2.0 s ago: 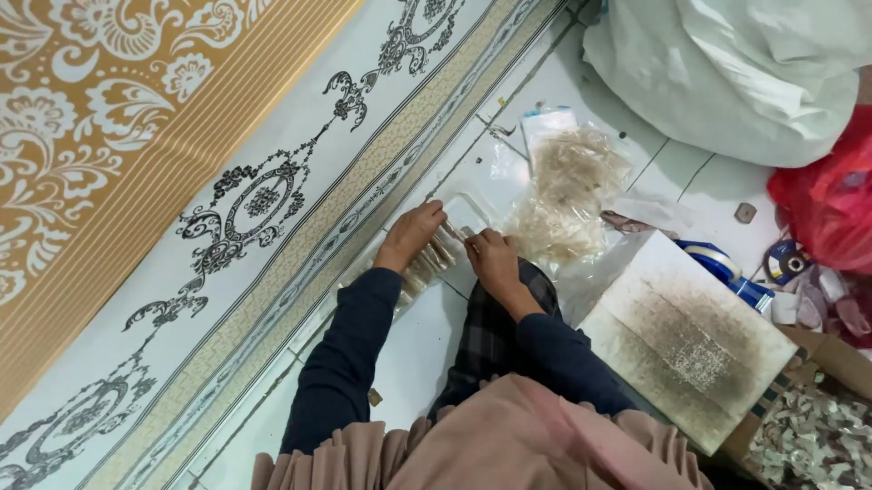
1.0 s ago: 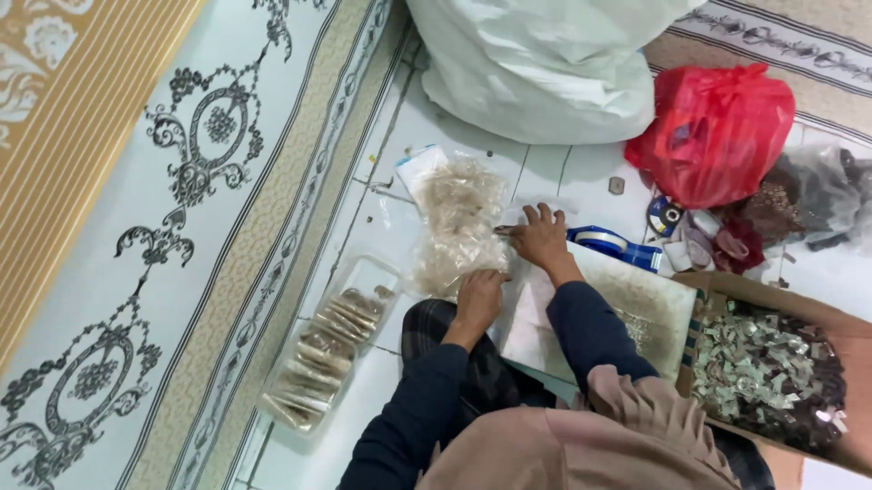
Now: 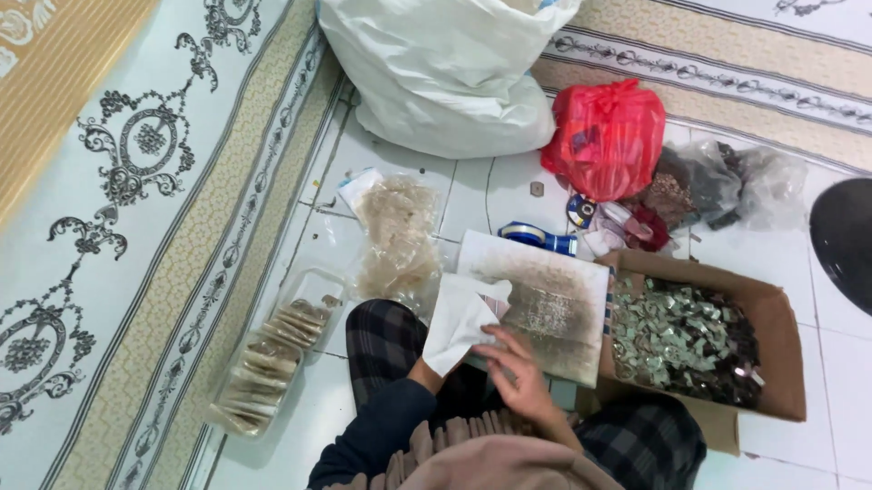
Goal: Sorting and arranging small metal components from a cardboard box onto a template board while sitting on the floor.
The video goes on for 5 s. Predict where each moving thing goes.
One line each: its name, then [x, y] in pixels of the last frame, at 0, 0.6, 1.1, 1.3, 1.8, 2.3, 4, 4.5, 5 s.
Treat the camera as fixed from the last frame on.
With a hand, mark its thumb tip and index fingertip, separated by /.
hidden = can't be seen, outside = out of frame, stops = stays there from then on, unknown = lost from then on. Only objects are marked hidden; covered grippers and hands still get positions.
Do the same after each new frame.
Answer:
white wiping tissue: [459, 318] [516, 339] [486, 336] [503, 367] [470, 349] [507, 348] [461, 328] [467, 237] [459, 215]
left hand: [467, 335]/[458, 316] [502, 314]/[513, 315] [464, 309]/[477, 311] [484, 315]/[496, 324] [469, 306]/[481, 320] [475, 301]/[488, 306] [504, 325]/[490, 295] [474, 315]/[472, 292] [458, 317]/[456, 297]
right hand: [491, 365]/[474, 350] [522, 364]/[512, 343] [589, 351]/[538, 311] [531, 340]/[510, 318] [532, 339]/[512, 315] [499, 337]/[520, 300] [484, 287]/[476, 278] [476, 196]/[473, 180] [459, 205]/[454, 197]

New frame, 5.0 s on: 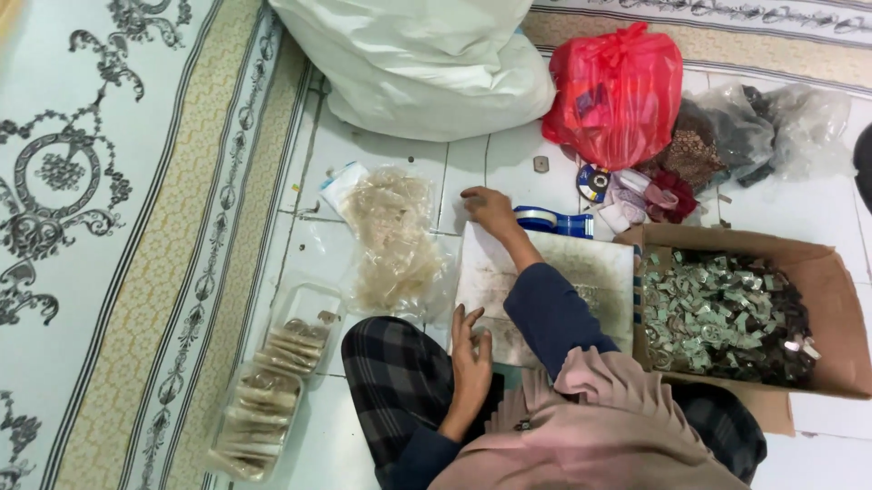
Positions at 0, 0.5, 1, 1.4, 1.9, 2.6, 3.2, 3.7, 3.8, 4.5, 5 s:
white wiping tissue: [471, 215] [498, 198] stops
round metal ring buckle: hidden hidden hidden hidden hidden hidden [696, 311] [578, 254] [576, 248] stops
round metal ring buckle: hidden hidden hidden hidden hidden hidden [720, 303] [603, 253] [598, 247] stops
left hand: [487, 334]/[481, 311] [514, 312]/[525, 295] [653, 311]/[671, 303] [635, 298]/[639, 283] [650, 303]/[649, 285] [662, 322]/[648, 324] [671, 303]/[681, 296] [558, 252]/[565, 240] [556, 250]/[563, 238] [658, 300]/[667, 287] [625, 296]/[626, 285]
right hand: [470, 205]/[462, 195] [540, 230]/[537, 217] [703, 310]/[698, 299] [679, 316]/[689, 297] [676, 322]/[683, 307] [697, 329]/[691, 312] [700, 312]/[704, 292] [596, 257]/[591, 239] [589, 253]/[586, 236] [679, 304]/[680, 290] [668, 317]/[663, 305]

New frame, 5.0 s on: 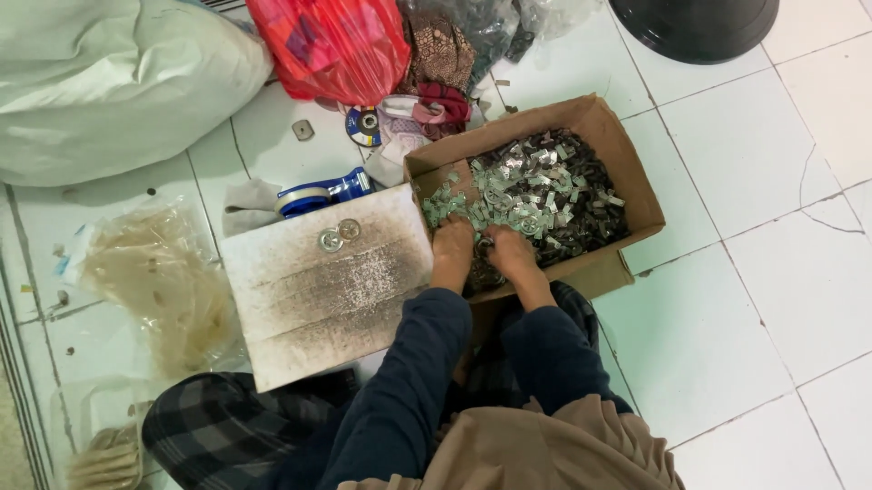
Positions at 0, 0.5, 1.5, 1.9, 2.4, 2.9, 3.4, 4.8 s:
round metal ring buckle: hidden [493, 226] [400, 234] [357, 238] stops
round metal ring buckle: hidden hidden hidden hidden hidden [504, 228] [501, 225] [364, 251]
left hand: [458, 239]/[455, 227] [463, 232]/[457, 203] [382, 255]/[372, 232] [476, 256]/[477, 257] [475, 254]/[474, 257] [482, 235]/[476, 226] [485, 225]/[477, 228] [457, 235]/[452, 219]
right hand: [492, 248]/[487, 237] [488, 224]/[489, 216] [408, 228]/[400, 210] [497, 260]/[486, 240] [498, 256]/[491, 245] [506, 223]/[511, 215] [499, 221]/[502, 208] [480, 208]/[480, 197]

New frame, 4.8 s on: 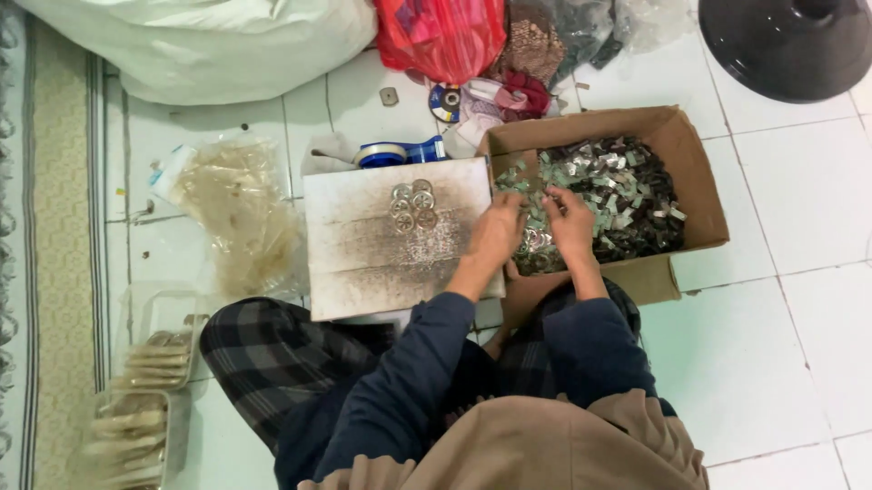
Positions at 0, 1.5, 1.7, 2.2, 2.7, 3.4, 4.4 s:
round metal ring buckle: hidden [490, 232] [417, 243] stops
round metal ring buckle: hidden [565, 213] [499, 220] [435, 238] stops
left hand: [520, 221]/[518, 205] [499, 232]/[491, 229] [434, 239]/[430, 237] [418, 237]/[405, 230] [532, 221]/[542, 213] [515, 222]/[515, 225] [539, 220]/[546, 210]
right hand: [546, 199]/[548, 190] [568, 213]/[570, 205] [507, 216]/[507, 209] [441, 229]/[444, 217] [552, 211]/[551, 204] [545, 241]/[541, 223] [573, 210]/[575, 209]

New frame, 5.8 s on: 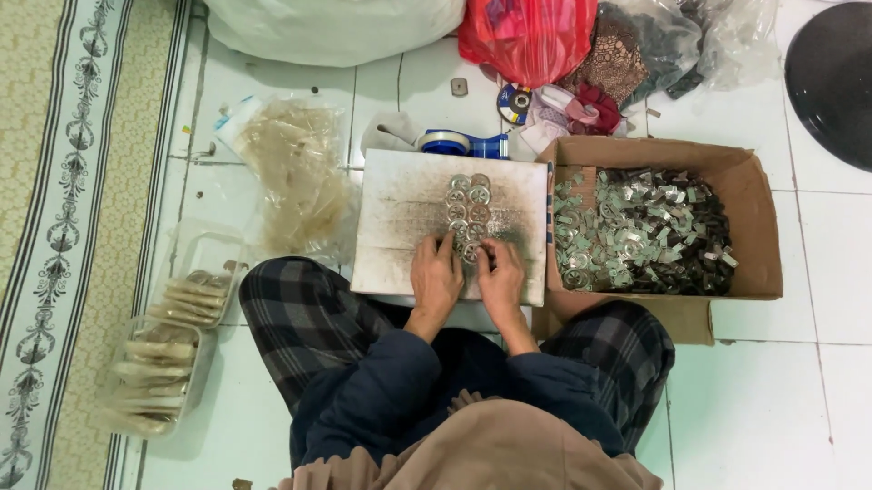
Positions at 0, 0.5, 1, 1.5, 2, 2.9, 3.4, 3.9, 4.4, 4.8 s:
round metal ring buckle: [454, 248] [451, 248] [445, 258] [439, 268] stops
round metal ring buckle: [471, 252] [467, 251] [463, 260] [459, 270] stops
small clear plastic bag: hidden hidden hidden [304, 233] [292, 229] [392, 261] [400, 246] [394, 246] [392, 243] [400, 254]
left hand: [453, 253]/[455, 233] [449, 255]/[451, 234] [395, 254]/[402, 239] [305, 239]/[295, 228] [268, 235]/[277, 229] [349, 288]/[362, 279] [361, 288]/[361, 273] [321, 278]/[326, 278] [360, 240]/[348, 213] [387, 259]/[385, 228]
right hand: [478, 250]/[481, 245] [472, 250]/[472, 245] [419, 251]/[412, 245] [314, 237]/[306, 223] [317, 226]/[305, 211] [456, 216]/[451, 193] [434, 215]/[455, 188] [461, 211]/[483, 184] [420, 244]/[442, 210] [398, 285]/[411, 252]

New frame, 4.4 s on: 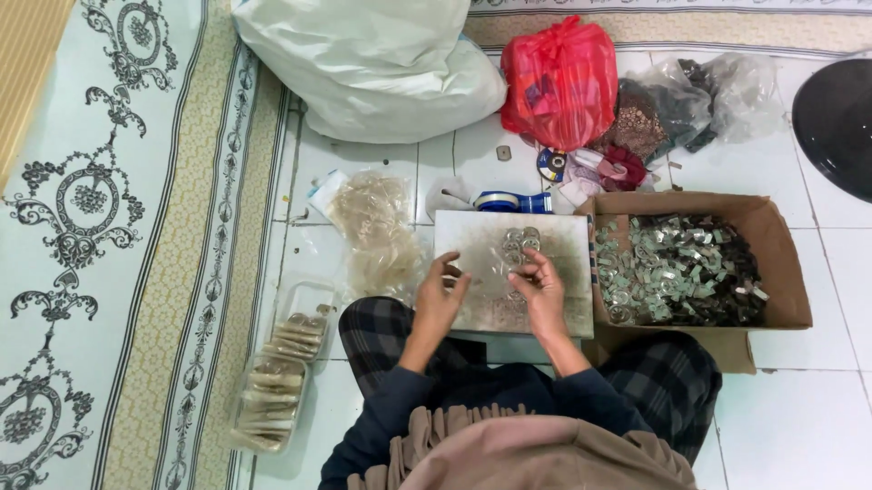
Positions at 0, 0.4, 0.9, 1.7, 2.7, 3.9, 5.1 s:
round metal ring buckle: [530, 235] [530, 235] [541, 237] [539, 251] hidden hidden hidden
small clear plastic bag: [486, 276] [491, 286] [502, 274] [513, 267] [483, 273] [497, 279] [488, 280]
left hand: [465, 274]/[452, 253] [483, 290]/[478, 265] [483, 276]/[488, 255] [497, 257]/[504, 242] [470, 269]/[483, 255] [471, 280]/[484, 249] [468, 276]/[482, 254]
right hand: [507, 277]/[525, 248] [488, 312]/[499, 284] [540, 258]/[544, 243] [539, 251]/[545, 243] [515, 255]/[514, 236] [525, 288]/[514, 283] [524, 270]/[528, 250]

